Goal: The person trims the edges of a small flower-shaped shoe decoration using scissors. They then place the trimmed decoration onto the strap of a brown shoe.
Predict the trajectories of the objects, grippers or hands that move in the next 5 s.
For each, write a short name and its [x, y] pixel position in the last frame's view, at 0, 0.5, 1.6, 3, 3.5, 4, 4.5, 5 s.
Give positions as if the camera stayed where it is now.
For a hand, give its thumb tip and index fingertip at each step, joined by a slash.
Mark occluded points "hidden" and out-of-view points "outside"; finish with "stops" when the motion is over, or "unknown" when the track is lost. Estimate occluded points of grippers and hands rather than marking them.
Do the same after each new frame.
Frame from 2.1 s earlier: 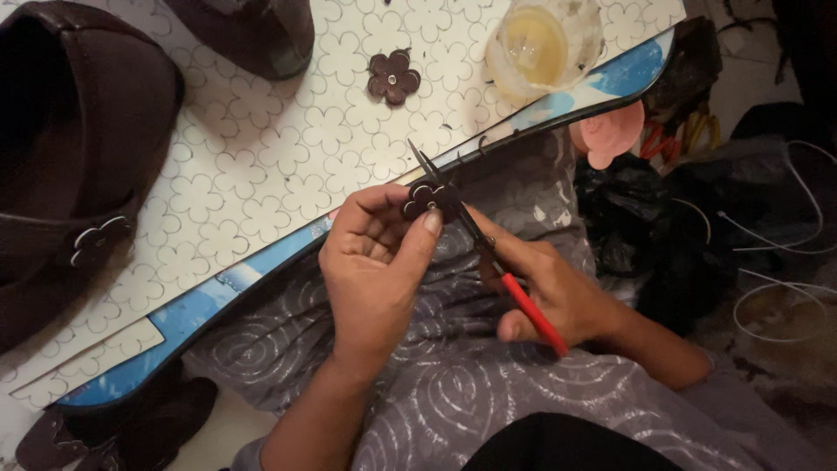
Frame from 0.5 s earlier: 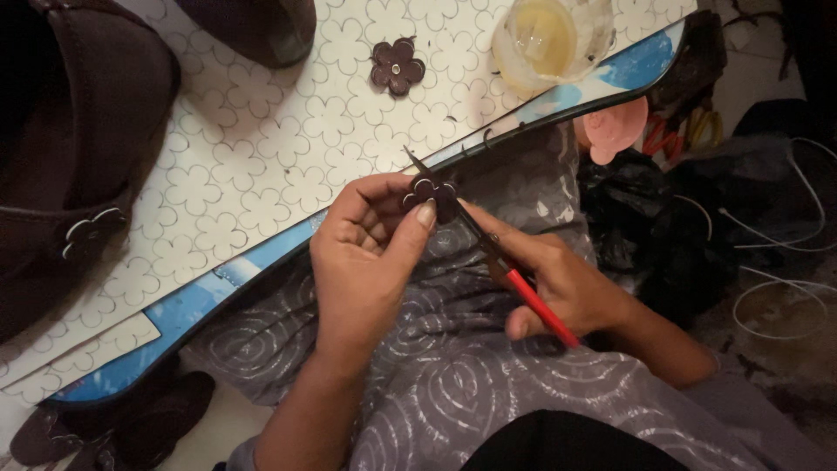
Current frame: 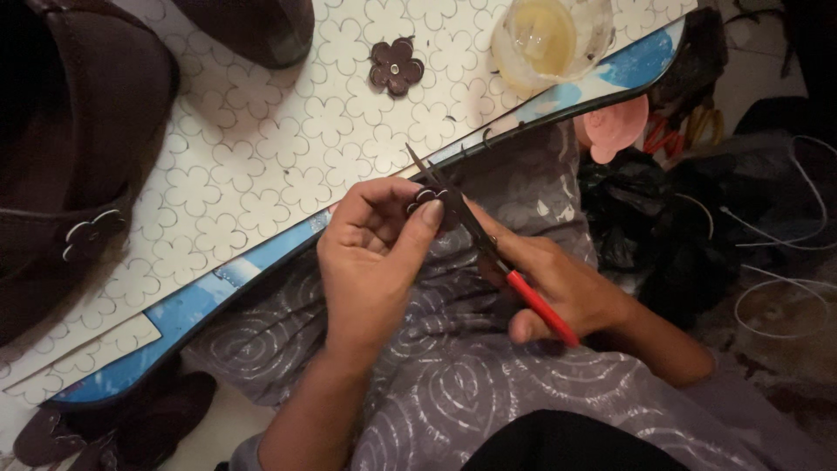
brown flower-shaped decoration: [433, 204] [457, 211] [463, 210] [460, 212] [457, 209] [451, 210] [439, 210] [433, 211]
left hand: [431, 209]/[418, 188] [451, 218]/[437, 200] [458, 220]/[443, 208] [456, 223]/[440, 210] [455, 220]/[440, 191] [447, 220]/[439, 187] [438, 217]/[431, 183] [434, 214]/[421, 178]
right hand: [514, 333]/[462, 194] [525, 328]/[466, 198] [514, 327]/[473, 190] [513, 329]/[472, 189] [516, 331]/[474, 193] [518, 331]/[472, 195] [519, 336]/[473, 197] [519, 340]/[480, 203]

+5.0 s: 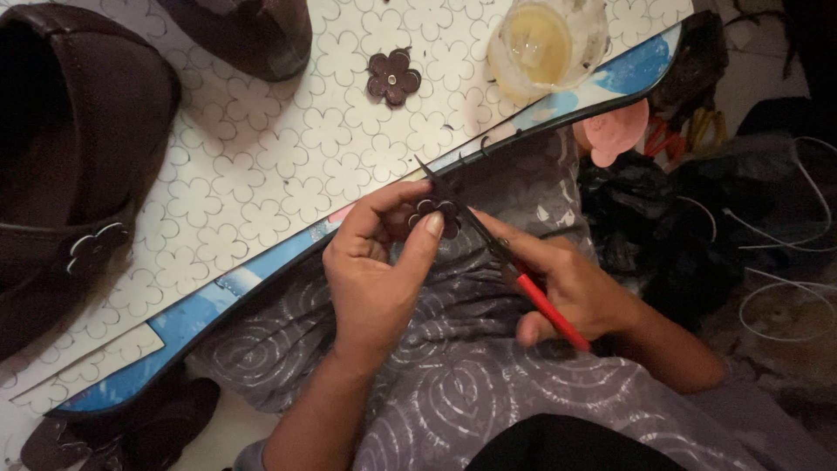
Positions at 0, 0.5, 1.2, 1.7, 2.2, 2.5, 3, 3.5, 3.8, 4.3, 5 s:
brown flower-shaped decoration: [433, 217] [433, 219] [475, 244] [481, 222] [429, 209] [432, 211] [443, 219] [444, 217] [446, 217] [445, 215] [464, 216]
red-handled scissors: [498, 251] [505, 249] [555, 204] [594, 174] [498, 243] [491, 253] [490, 255] [491, 254] [490, 254] [490, 250] [499, 239]
left hand: [434, 221]/[421, 185] [437, 223]/[427, 193] [480, 258]/[470, 196] [477, 244]/[450, 185] [434, 221]/[425, 193] [441, 224]/[422, 190] [451, 234]/[431, 201] [446, 224]/[428, 201] [448, 224]/[429, 205] [445, 223]/[429, 206] [467, 232]/[457, 218]
right hand: [520, 346]/[480, 208] [527, 339]/[482, 201] [505, 257]/[551, 145] [507, 235]/[560, 135] [511, 323]/[471, 196] [509, 334]/[466, 204] [510, 334]/[466, 206] [509, 336]/[466, 208] [517, 342]/[463, 208] [518, 338]/[462, 206] [524, 324]/[462, 211]

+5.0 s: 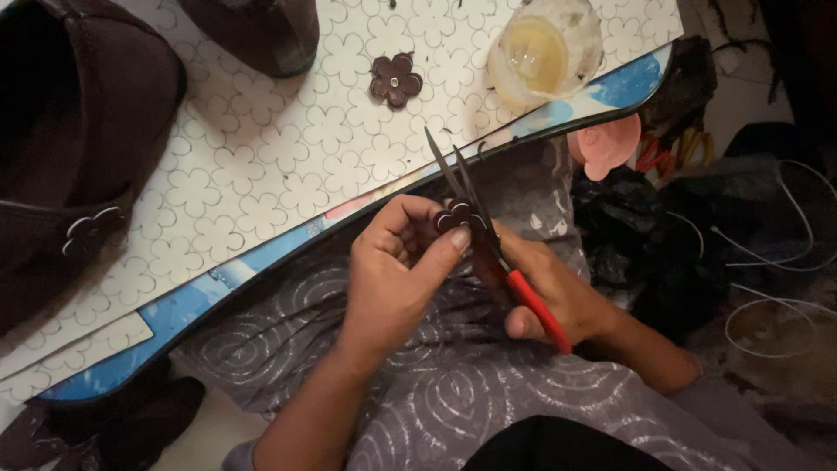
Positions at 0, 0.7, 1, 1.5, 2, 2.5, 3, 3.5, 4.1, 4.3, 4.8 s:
brown flower-shaped decoration: [459, 221] [458, 220] [460, 223] [459, 225] [444, 224] [436, 222] [435, 223] [437, 222] [430, 221] [427, 220] [422, 219]
red-handled scissors: [493, 245] [492, 243] [494, 245] [494, 246] [490, 251] [489, 255] [489, 254] [490, 252] [490, 258] stops
left hand: [461, 237]/[452, 223] [459, 230]/[446, 218] [462, 232]/[448, 221] [459, 234]/[447, 223] [444, 230]/[433, 223] [431, 225]/[424, 219] [444, 228]/[427, 212] [444, 229]/[427, 211] [437, 228]/[423, 208] [435, 229]/[421, 208] [427, 227]/[414, 205]
right hand: [515, 327]/[457, 217] [511, 331]/[463, 211] [517, 326]/[462, 209] [518, 326]/[462, 212] [513, 333]/[461, 214] [512, 337]/[461, 215] [509, 337]/[464, 213] [510, 336]/[466, 209] [509, 343]/[465, 219] [509, 345]/[464, 220] [513, 349]/[466, 228]

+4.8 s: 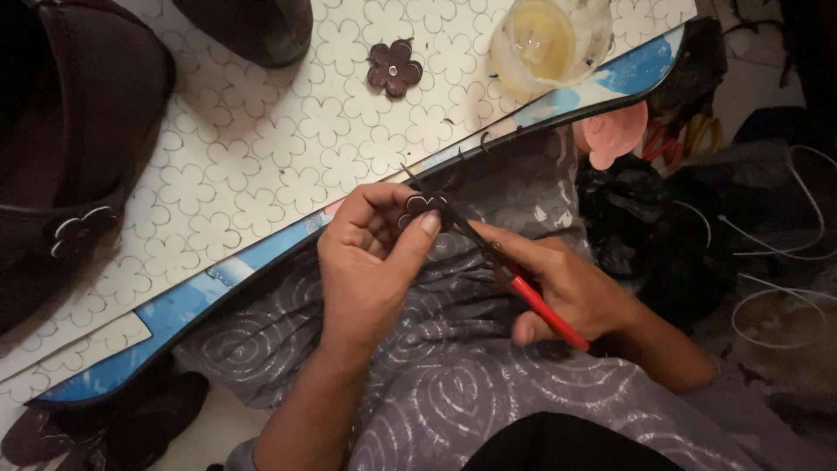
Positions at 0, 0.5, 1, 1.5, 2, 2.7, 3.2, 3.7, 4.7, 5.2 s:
brown flower-shaped decoration: [424, 212] [420, 210] [429, 212] [437, 215] [458, 218] [455, 217] [452, 219] [453, 219] [438, 216] [427, 210]
left hand: [429, 220]/[415, 197] [423, 215]/[408, 191] [438, 215]/[422, 194] [446, 220]/[431, 201] [459, 226]/[444, 209] [456, 224]/[438, 207] [456, 226]/[440, 207] [458, 225]/[441, 206] [440, 221]/[427, 198] [433, 217]/[419, 189]
right hand: [517, 344]/[469, 220] [513, 345]/[466, 221] [522, 334]/[468, 200] [523, 331]/[468, 199] [527, 326]/[468, 203] [521, 328]/[469, 202] [520, 327]/[471, 199] [521, 327]/[470, 200] [521, 333]/[472, 206] [513, 339]/[478, 209]

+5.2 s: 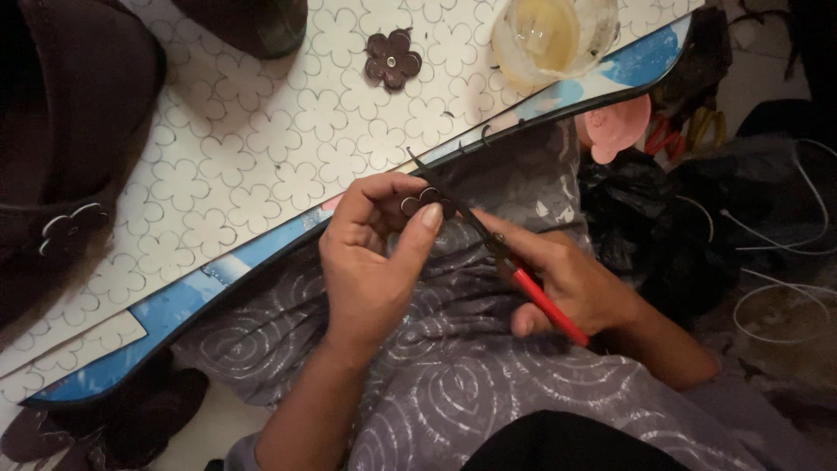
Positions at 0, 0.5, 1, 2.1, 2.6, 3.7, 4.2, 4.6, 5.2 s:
brown flower-shaped decoration: [426, 205] [437, 208] [441, 209] [442, 209] [435, 207] [442, 166] [460, 118] [418, 115] [309, 52]
red-handled scissors: [497, 247] [496, 244] [499, 244] [501, 246] [504, 244] [617, 57] outside outside [470, 168]
left hand: [433, 212]/[418, 184] [447, 219]/[430, 185] [449, 221]/[434, 186] [447, 216]/[428, 181] [438, 214]/[426, 181] [451, 195]/[381, 58] [345, 151]/[326, 136] [399, 139]/[379, 116] [289, 84]/[268, 69]
right hand: [514, 336]/[478, 204] [520, 329]/[469, 195] [528, 330]/[472, 199] [526, 332]/[475, 202] [531, 328]/[479, 208] [480, 153]/outside [515, 98]/outside [489, 125]/outside [501, 283]/[438, 124]

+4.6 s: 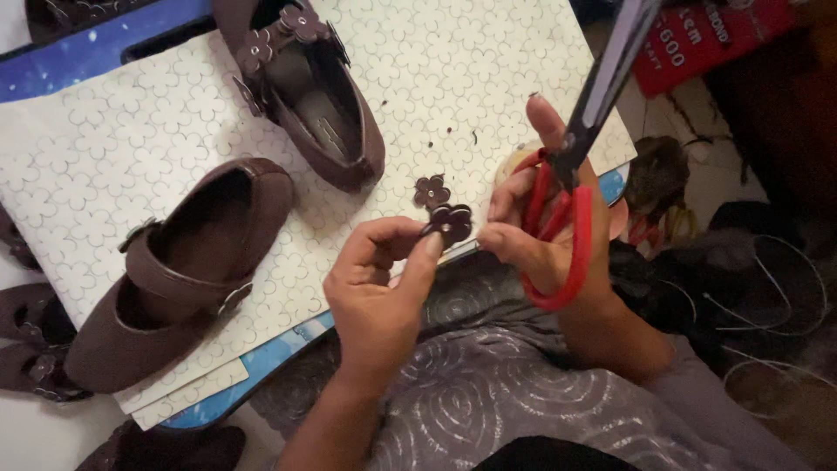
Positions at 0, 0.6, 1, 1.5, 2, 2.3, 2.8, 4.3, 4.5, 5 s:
brown flower-shaped decoration: [447, 225] [380, 188] [395, 191] [419, 202] [419, 204] [420, 207] [416, 209] [426, 211] [435, 212] [443, 214]
red-handled scissors: [569, 160] [483, 261] [471, 254] [467, 240] [467, 240] [467, 242] [468, 251] [470, 245] [473, 240] [474, 237]
left hand: [434, 241]/[421, 225] [366, 207]/[354, 198] [379, 209]/[364, 199] [404, 215]/[391, 200] [403, 215]/[395, 204] [403, 218]/[392, 207] [396, 216]/[386, 199] [418, 218]/[403, 198] [426, 223]/[411, 206] [444, 230]/[425, 221]
right hand: [495, 238]/[532, 115] [506, 342]/[459, 227] [489, 328]/[444, 222] [485, 316]/[441, 207] [487, 319]/[445, 209] [491, 322]/[446, 212] [490, 335]/[446, 219] [502, 323]/[439, 216] [508, 321]/[439, 230] [500, 316]/[440, 227]

